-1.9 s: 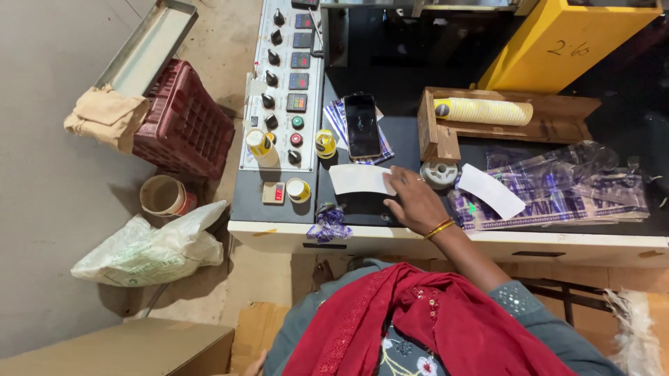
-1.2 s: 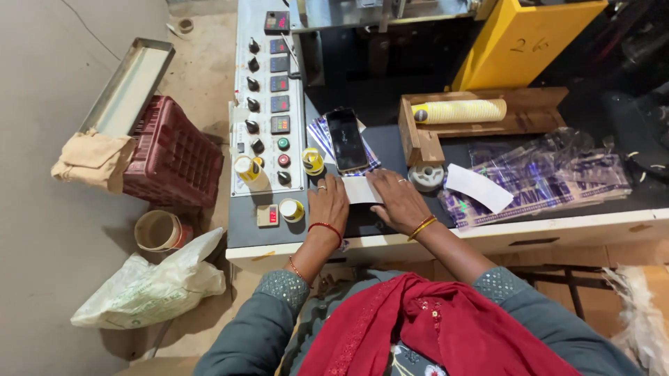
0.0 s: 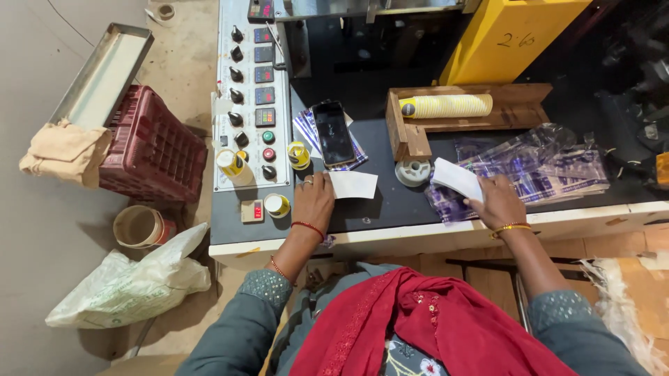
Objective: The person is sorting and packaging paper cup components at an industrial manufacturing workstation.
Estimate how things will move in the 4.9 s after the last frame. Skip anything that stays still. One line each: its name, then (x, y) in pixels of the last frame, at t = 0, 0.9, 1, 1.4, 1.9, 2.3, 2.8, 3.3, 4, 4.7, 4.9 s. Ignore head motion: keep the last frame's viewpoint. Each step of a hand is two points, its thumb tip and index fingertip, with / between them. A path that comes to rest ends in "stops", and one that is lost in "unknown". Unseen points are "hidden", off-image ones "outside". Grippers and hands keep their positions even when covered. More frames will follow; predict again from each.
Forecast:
thin bunch of white cup blanks: (346, 185) (377, 237) (380, 238) (465, 176) (469, 181) (469, 181) hidden hidden hidden hidden hidden
thin bunch of white cup blanks: hidden hidden hidden (350, 181) (380, 226) (382, 238) (466, 173) (466, 174) (466, 174) (466, 174) hidden
thin bunch of white cup blanks: hidden hidden hidden hidden hidden hidden (348, 179) (344, 182) (374, 226) (407, 212) (458, 176)
left hand: (324, 191)/(323, 173) (359, 244)/(357, 237) (360, 245)/(360, 238) (330, 187)/(328, 166) (357, 226)/(353, 216) (364, 241)/(361, 234) (328, 184)/(327, 167) (326, 191)/(325, 178) (360, 233)/(357, 227) (388, 212)/(390, 206) (434, 186)/(440, 176)
right hand: (466, 203)/(478, 178) (394, 246)/(386, 226) (398, 246)/(391, 230) (471, 200)/(482, 177) (396, 239)/(393, 203) (397, 247)/(391, 225) (469, 199)/(482, 178) (409, 208)/(412, 180) (393, 233)/(383, 210) (419, 221)/(417, 207) (461, 203)/(467, 180)

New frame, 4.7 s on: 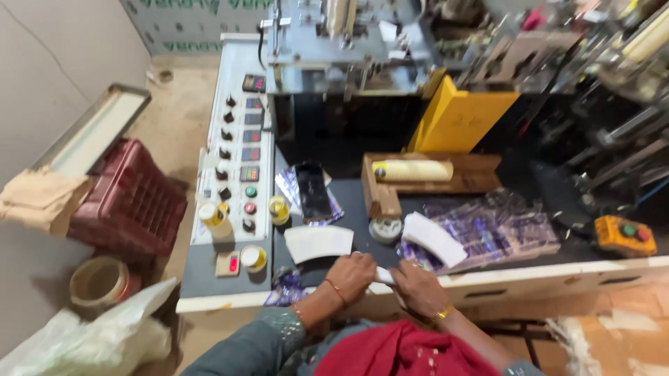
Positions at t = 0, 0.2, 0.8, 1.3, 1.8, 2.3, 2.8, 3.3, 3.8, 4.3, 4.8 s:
thick stack of white cup blanks: (434, 239) (434, 239) (448, 245) (387, 283) (377, 282) (407, 255) (381, 206) (380, 207) (379, 239) (399, 254) (390, 284)
thin bunch of white cup blanks: (384, 276) (429, 242) hidden hidden hidden hidden hidden hidden hidden hidden hidden
left hand: (366, 276)/(368, 270) (408, 251)/(413, 241) (422, 250)/(436, 228) (368, 304)/(368, 280) (374, 295)/(371, 271) (393, 273)/(377, 252) (375, 209)/(352, 197) (364, 206)/(342, 192) (373, 251)/(373, 215) (391, 291)/(404, 244) (376, 287)/(380, 271)
right hand: (395, 285)/(393, 271) (434, 268)/(437, 246) (433, 264)/(442, 238) (395, 302)/(386, 273) (379, 291)/(367, 261) (419, 266)/(436, 231) (387, 246)/(410, 223) (377, 237)/(412, 198) (379, 274)/(397, 233) (397, 275)/(411, 260) (399, 297)/(396, 269)

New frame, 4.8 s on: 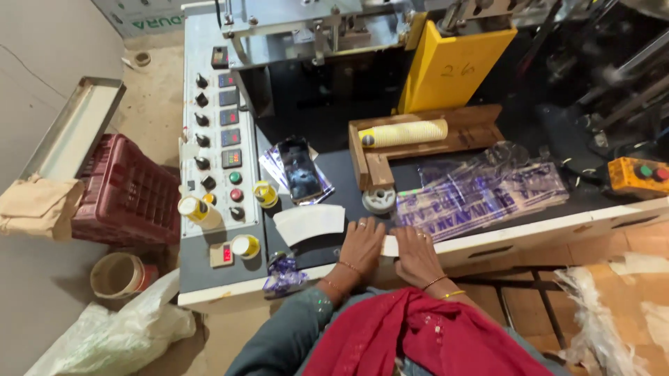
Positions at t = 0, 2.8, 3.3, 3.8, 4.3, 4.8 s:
thick stack of white cup blanks: (390, 245) outside outside hidden hidden hidden
long stack of yellow paper cups: hidden outside outside (619, 44) (488, 132) (494, 146)
right hand: (400, 257)/(396, 230) outside unknown

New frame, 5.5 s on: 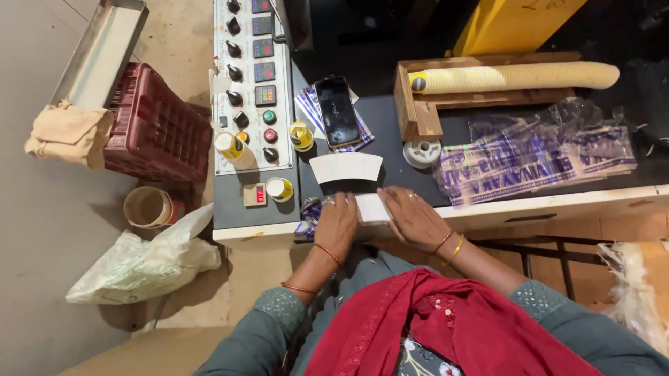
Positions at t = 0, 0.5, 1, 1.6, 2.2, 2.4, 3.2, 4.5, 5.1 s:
thin bunch of white cup blanks: (371, 208) (381, 217) (470, 162) (480, 164) (480, 164) hidden hidden hidden hidden
thin bunch of white cup blanks: hidden hidden (348, 167) (390, 221) (447, 179) (477, 163) (489, 165) hidden hidden
thin bunch of white cup blanks: hidden hidden hidden hidden (351, 168) (350, 165) (393, 220) (491, 164) (491, 164)
thin bunch of white cup blanks: hidden hidden hidden hidden hidden hidden (353, 166) (370, 178) (382, 201)
left hand: (349, 211)/(346, 194) (363, 225)/(361, 220) (327, 170)/(326, 154) (371, 226)/(368, 207) (344, 181)/(344, 166) (328, 172)/(326, 157) (371, 228)/(370, 214) (350, 190)/(345, 172) (365, 212)/(358, 191)
right hand: (389, 220)/(381, 188) (400, 225)/(392, 215) (475, 189)/(489, 163) (406, 232)/(397, 204) (452, 204)/(465, 178) (478, 189)/(497, 166) (409, 231)/(402, 205) (392, 202)/(389, 165) (398, 213)/(391, 178)

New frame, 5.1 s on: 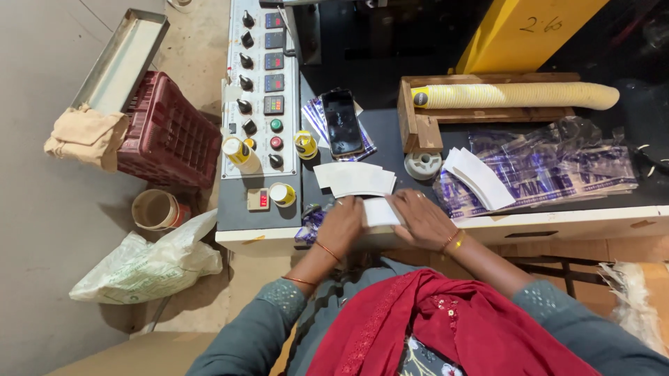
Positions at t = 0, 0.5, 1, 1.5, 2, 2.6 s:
thin bunch of white cup blanks: (379, 212) (392, 229) (472, 175) (480, 184) hidden hidden
thin bunch of white cup blanks: (362, 183) (362, 183) (362, 183) (391, 233) (456, 183) (469, 184)
thin bunch of white cup blanks: hidden hidden hidden (348, 178) (355, 176) (392, 219)
left hand: (363, 223)/(356, 202) (371, 234)/(373, 228) (345, 185)/(345, 173) (371, 235)/(372, 217) (345, 184)/(346, 162) (363, 219)/(361, 204)
right hand: (394, 224)/(387, 190) (407, 238)/(403, 225) (476, 202)/(498, 174) (408, 244)/(402, 217) (463, 212)/(481, 189) (411, 237)/(416, 200)

